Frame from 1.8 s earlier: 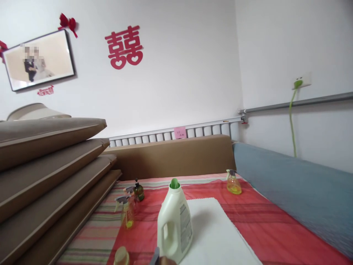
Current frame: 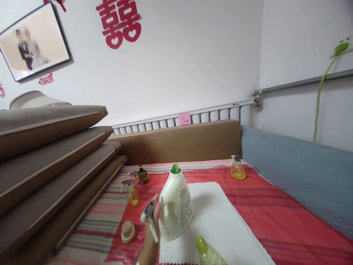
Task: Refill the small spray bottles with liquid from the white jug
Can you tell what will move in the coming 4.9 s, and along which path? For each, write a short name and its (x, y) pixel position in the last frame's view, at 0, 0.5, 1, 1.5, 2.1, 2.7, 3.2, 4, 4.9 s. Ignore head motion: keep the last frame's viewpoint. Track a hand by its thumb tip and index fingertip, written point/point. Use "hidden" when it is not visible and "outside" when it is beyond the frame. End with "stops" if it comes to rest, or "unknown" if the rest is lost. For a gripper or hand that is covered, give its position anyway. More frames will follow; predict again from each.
white jug with green spout: hidden (177, 205) (178, 214) (185, 221) (181, 222) (182, 223) (181, 225) (183, 224) (171, 200)
ribbed yellow spray bottle: hidden hidden (272, 227) (244, 197) (239, 189) (229, 179) (210, 176) (216, 177) hidden
grey and pale green spray head: hidden (163, 204) (156, 205) (166, 215) (164, 215) (164, 215) (163, 219) (162, 222) (154, 206)

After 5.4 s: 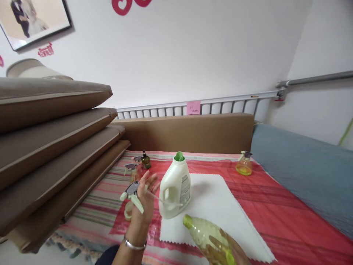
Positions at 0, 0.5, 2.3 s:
ribbed yellow spray bottle: hidden (215, 246) (190, 257)
grey and pale green spray head: (132, 191) (123, 195) (160, 229)
left hand: (143, 178)/(148, 172) (136, 179)/(144, 172) (183, 222)/(185, 235)

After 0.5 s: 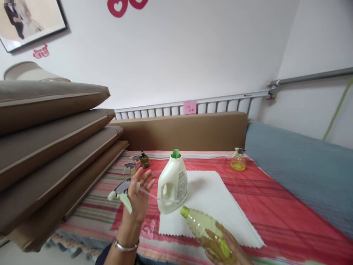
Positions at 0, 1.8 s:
ribbed yellow spray bottle: (208, 234) (186, 244)
grey and pale green spray head: (122, 190) (157, 217)
left hand: (135, 174)/(142, 169) (177, 210)/(180, 222)
right hand: (226, 229)/(216, 221) (190, 221)/(180, 218)

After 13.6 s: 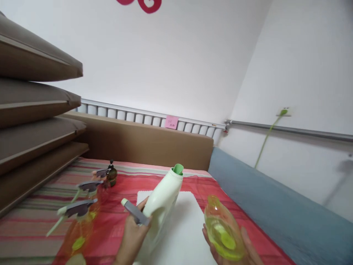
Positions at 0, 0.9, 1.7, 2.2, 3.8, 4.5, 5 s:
white jug with green spout: (160, 210) (163, 217) (164, 217) hidden hidden (157, 220) (157, 206)
smooth round yellow spray bottle: (223, 230) (211, 188) (211, 183) (212, 180) (193, 168) (213, 188) (217, 230)
grey and pale green spray head: (136, 212) (135, 211) (135, 212) hidden hidden (128, 218) (123, 211)
right hand: (239, 224)/(222, 210) (220, 180)/(214, 178) (218, 174)/(215, 172) (216, 172)/(216, 168) (194, 179)/(185, 157) (221, 180)/(213, 175) (228, 224)/(216, 216)

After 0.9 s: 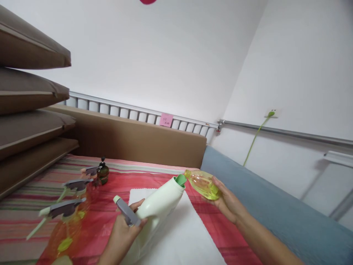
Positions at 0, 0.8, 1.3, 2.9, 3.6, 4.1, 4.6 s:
white jug with green spout: (156, 215) (156, 215) hidden hidden (149, 218) (150, 203) (154, 197)
smooth round yellow spray bottle: (203, 185) (203, 180) (205, 178) (187, 166) (205, 185) (207, 225) (197, 221)
grey and pale green spray head: (126, 210) (126, 211) hidden hidden (119, 217) (113, 210) (125, 204)
right hand: (212, 178)/(206, 176) (210, 171)/(208, 170) (208, 169)/(208, 166) (187, 177)/(179, 155) (213, 178)/(206, 172) (218, 219)/(207, 212) (205, 214)/(191, 215)

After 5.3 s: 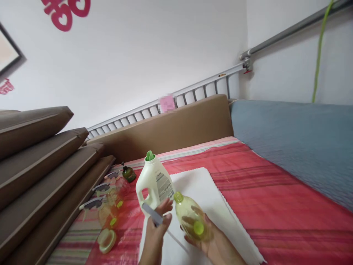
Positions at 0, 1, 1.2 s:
smooth round yellow spray bottle: (192, 218) (167, 241) (161, 246)
grey and pale green spray head: (152, 213) (147, 244) (134, 242)
left hand: (172, 212)/(170, 201) (163, 252)/(160, 231) (149, 246)/(147, 229)

